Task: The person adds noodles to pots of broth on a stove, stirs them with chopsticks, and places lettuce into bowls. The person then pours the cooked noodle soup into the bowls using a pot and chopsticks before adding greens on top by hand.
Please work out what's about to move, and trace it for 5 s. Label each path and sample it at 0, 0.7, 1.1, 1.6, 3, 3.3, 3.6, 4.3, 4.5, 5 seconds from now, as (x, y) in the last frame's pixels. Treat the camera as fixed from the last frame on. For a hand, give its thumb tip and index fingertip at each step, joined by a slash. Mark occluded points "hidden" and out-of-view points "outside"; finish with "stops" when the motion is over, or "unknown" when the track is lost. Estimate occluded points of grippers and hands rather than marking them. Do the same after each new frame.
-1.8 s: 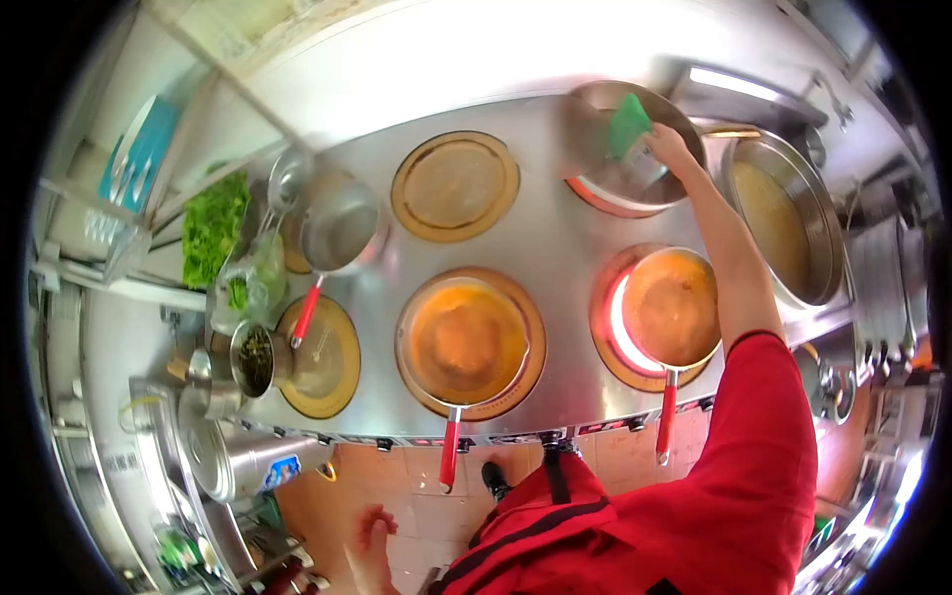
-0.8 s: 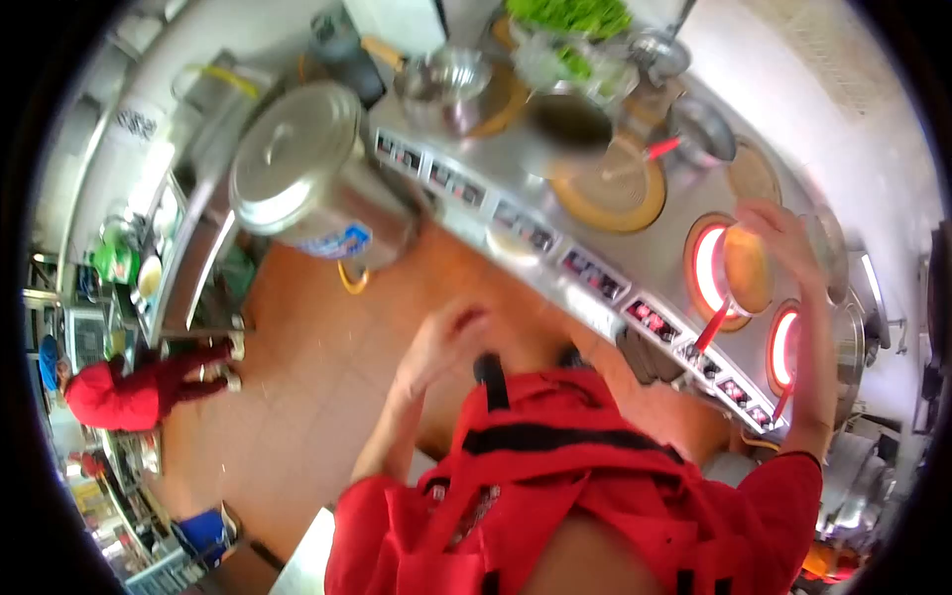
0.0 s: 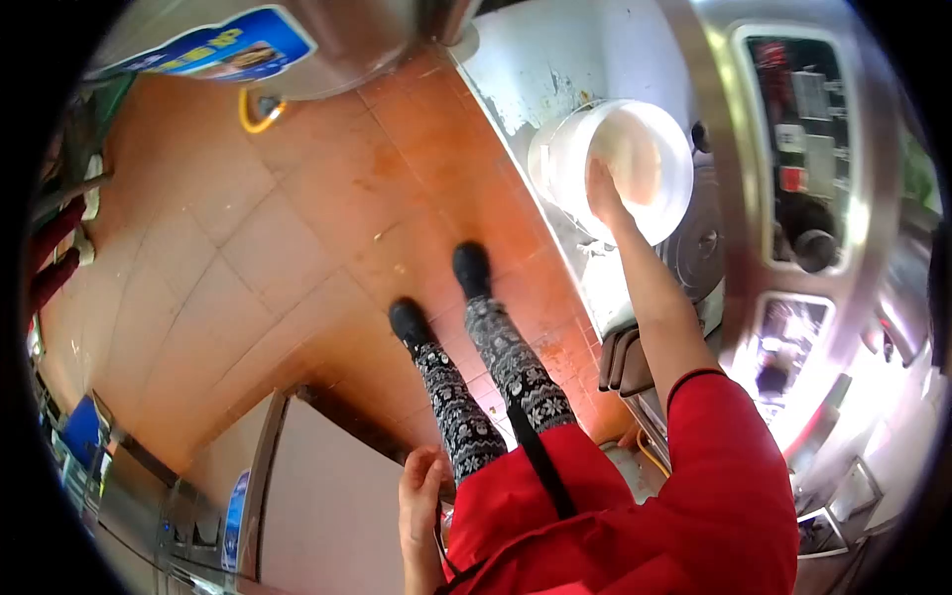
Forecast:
bunch of white noodles: hidden (620, 163) (621, 166) hidden outside outside (777, 572) (793, 521) (792, 514) (785, 509)
left hand: (441, 462)/(439, 451) (452, 434)/(451, 421) (459, 457)/(458, 443) (488, 459)/(488, 443) outside outside (758, 579)/(765, 569) (779, 524)/(787, 512) (776, 516)/(788, 501) (775, 488)/(781, 477)
right hand: (582, 183)/(592, 159) (585, 196)/(593, 166) (643, 174)/(645, 169) (653, 211)/(650, 204) outside/(812, 591) outside (769, 583)/(775, 572) (787, 533)/(798, 524) (786, 527)/(797, 521) (781, 537)/(793, 532)

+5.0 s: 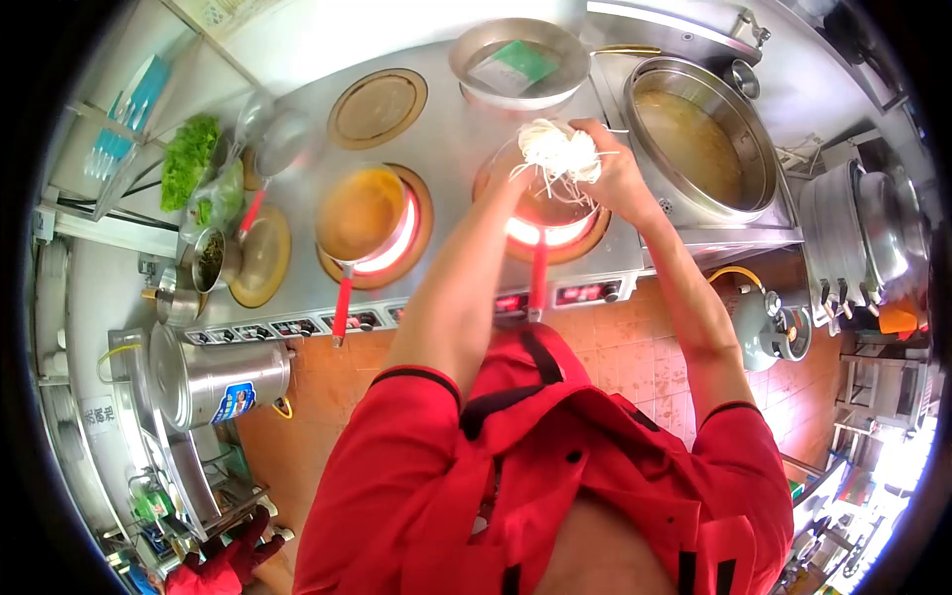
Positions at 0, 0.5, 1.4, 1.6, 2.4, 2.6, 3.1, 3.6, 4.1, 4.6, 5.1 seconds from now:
bunch of white noodles: (558, 152) (551, 142) (476, 26) (350, 42) (297, 129) (288, 122) (339, 180) (351, 202) (357, 198) (370, 194) (365, 196)
left hand: (541, 175)/(530, 163) (541, 186)/(540, 160) (475, 124)/(475, 85) (323, 123)/(345, 115) (226, 139)/(244, 131) (216, 133)/(234, 130) (315, 210)/(323, 206) (327, 227)/(312, 189) (338, 215)/(332, 187) (348, 203)/(346, 185) (340, 198)/(340, 178)
right hand: (562, 173)/(571, 126) (556, 162)/(559, 127) (403, 21)/outside (246, 62)/(255, 18) (250, 173)/(260, 138) (242, 163)/(256, 132) (318, 208)/(321, 169) (345, 213)/(336, 187) (334, 207)/(322, 187) (332, 218)/(329, 197) (330, 212)/(329, 190)

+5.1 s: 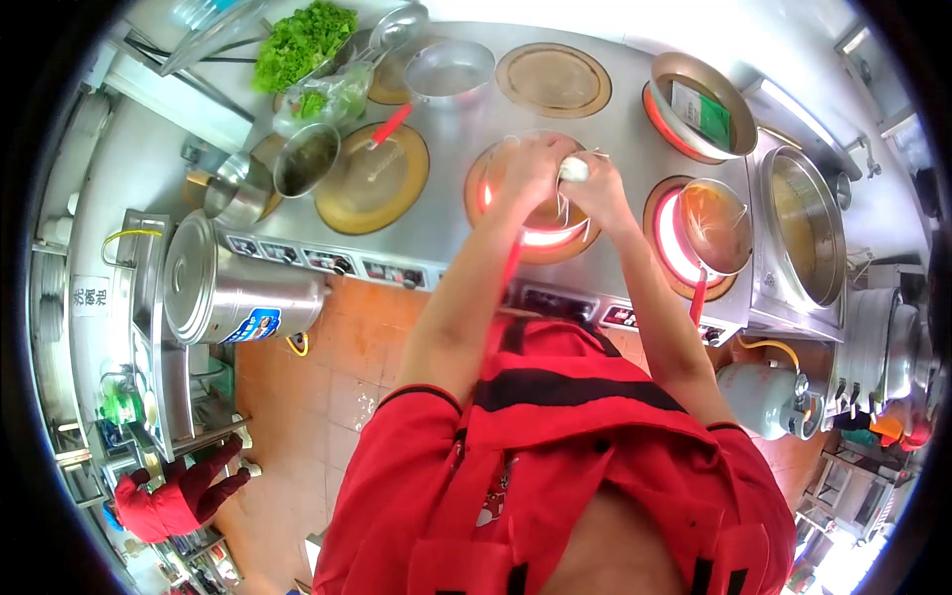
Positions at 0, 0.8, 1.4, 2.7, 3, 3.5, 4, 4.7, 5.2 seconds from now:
bunch of white noodles: (573, 170) (545, 157) (537, 169) (518, 185) stops
left hand: (567, 162)/(576, 142) (530, 159)/(526, 155) (530, 201)/(533, 182) (510, 309)/(514, 295) (535, 336)/(535, 322) (507, 328)/(509, 312) (481, 347)/(480, 332) (481, 292)/(487, 274) (485, 255)/(484, 256)
right hand: (566, 175)/(569, 149) (560, 158)/(562, 135) (547, 140)/(534, 122) (765, 219)/(764, 218) (739, 202)/(745, 194) (754, 205)/(754, 193) (748, 192)/(749, 179) (702, 290)/(699, 282) (702, 443)/(688, 439)

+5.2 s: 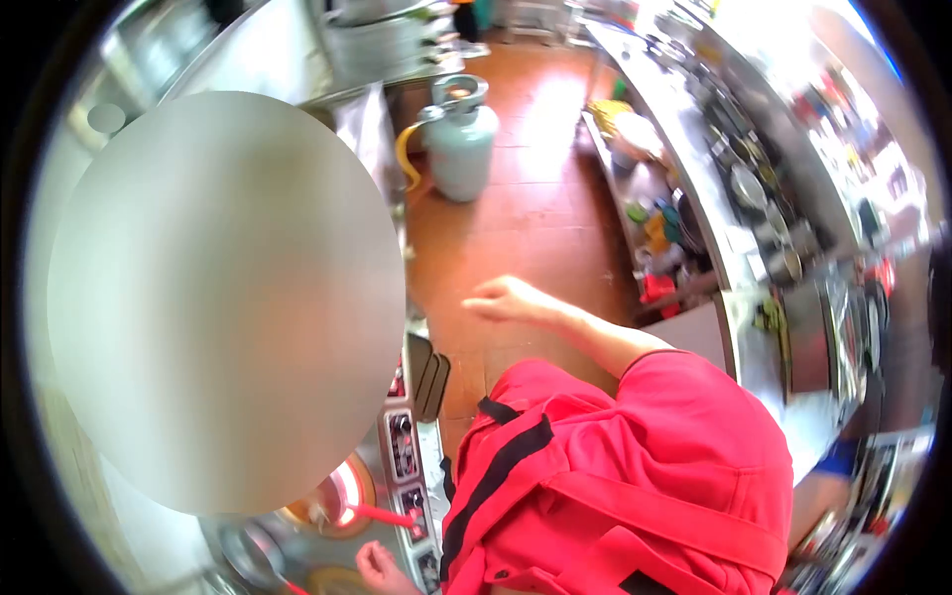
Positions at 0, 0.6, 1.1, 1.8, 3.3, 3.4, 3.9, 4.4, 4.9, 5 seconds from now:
pair of long black chopsticks: hidden (723, 178) (723, 178) (660, 143) (324, 255) (317, 248) (293, 222) (304, 209) (305, 207) (296, 197)
left hand: (371, 546)/(372, 546) (524, 317)/(522, 322) (607, 236)/(606, 240) (672, 146)/(651, 148) (470, 511)/(457, 498) (458, 516)/(445, 505) (395, 461)/(386, 450) (399, 463)/(390, 452) (403, 473)/(394, 462) (412, 476)/(402, 466)
right hand: (468, 306)/(474, 312) (675, 269)/(671, 270) (733, 203)/(740, 196) (687, 161)/(674, 157) (313, 251)/(309, 254) (306, 249)/(301, 255) (276, 217)/(277, 223) (279, 184)/(284, 194) (287, 185)/(292, 193) (271, 173)/(278, 182)

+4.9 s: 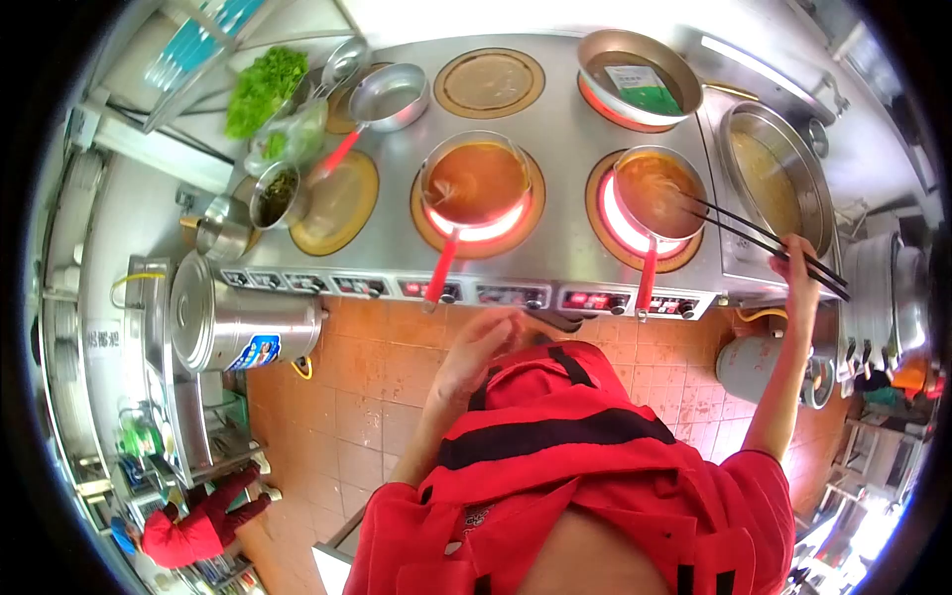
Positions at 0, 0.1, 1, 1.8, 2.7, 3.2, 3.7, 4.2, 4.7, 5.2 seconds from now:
pair of long black chopsticks: (765, 241) (779, 239) (522, 183) (555, 185) (617, 238) (637, 256) (384, 106) (371, 102) stops
left hand: (505, 324)/(517, 314) (500, 331)/(511, 320) (417, 387)/(426, 375) (433, 372)/(441, 362) (429, 339)/(439, 329) (316, 366)/(325, 357) (253, 373)/(258, 368) (214, 298)/(220, 292) (193, 270)/(200, 264) (184, 260)/(185, 261)
right hand: (795, 238)/(786, 240) (815, 235)/(803, 235) (504, 179)/(504, 176) (531, 181)/(533, 183) (640, 240)/(635, 243) (600, 256)/(596, 252) (327, 127)/(341, 123) (330, 107)/(323, 104) (186, 156)/(189, 158) (167, 229)/(170, 225)

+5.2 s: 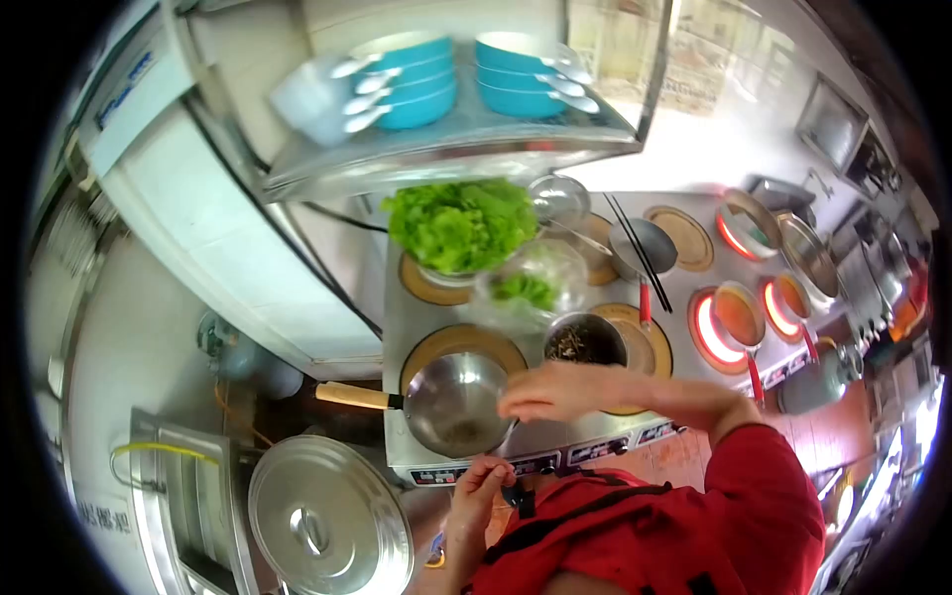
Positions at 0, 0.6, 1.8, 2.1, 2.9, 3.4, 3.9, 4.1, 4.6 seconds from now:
handful of lettuce leaves: hidden hidden hidden hidden (494, 232) (484, 230) (512, 221) (525, 217) (565, 223)
left hand: (500, 468)/(507, 469) (634, 389)/(637, 390) (519, 251)/(512, 222) (475, 236)/(472, 221) (475, 249)/(472, 234) (471, 229)/(458, 216) (456, 228)/(450, 215) (460, 222)/(455, 211) (496, 241)/(497, 234)
right hand: (519, 415)/(506, 407) (718, 429)/(710, 425) (701, 455)/(695, 452) (697, 396)/(693, 393) (499, 250)/(497, 226) (492, 237)/(485, 220) (525, 202)/(521, 196) (532, 198)/(533, 191) (573, 213)/(562, 211)

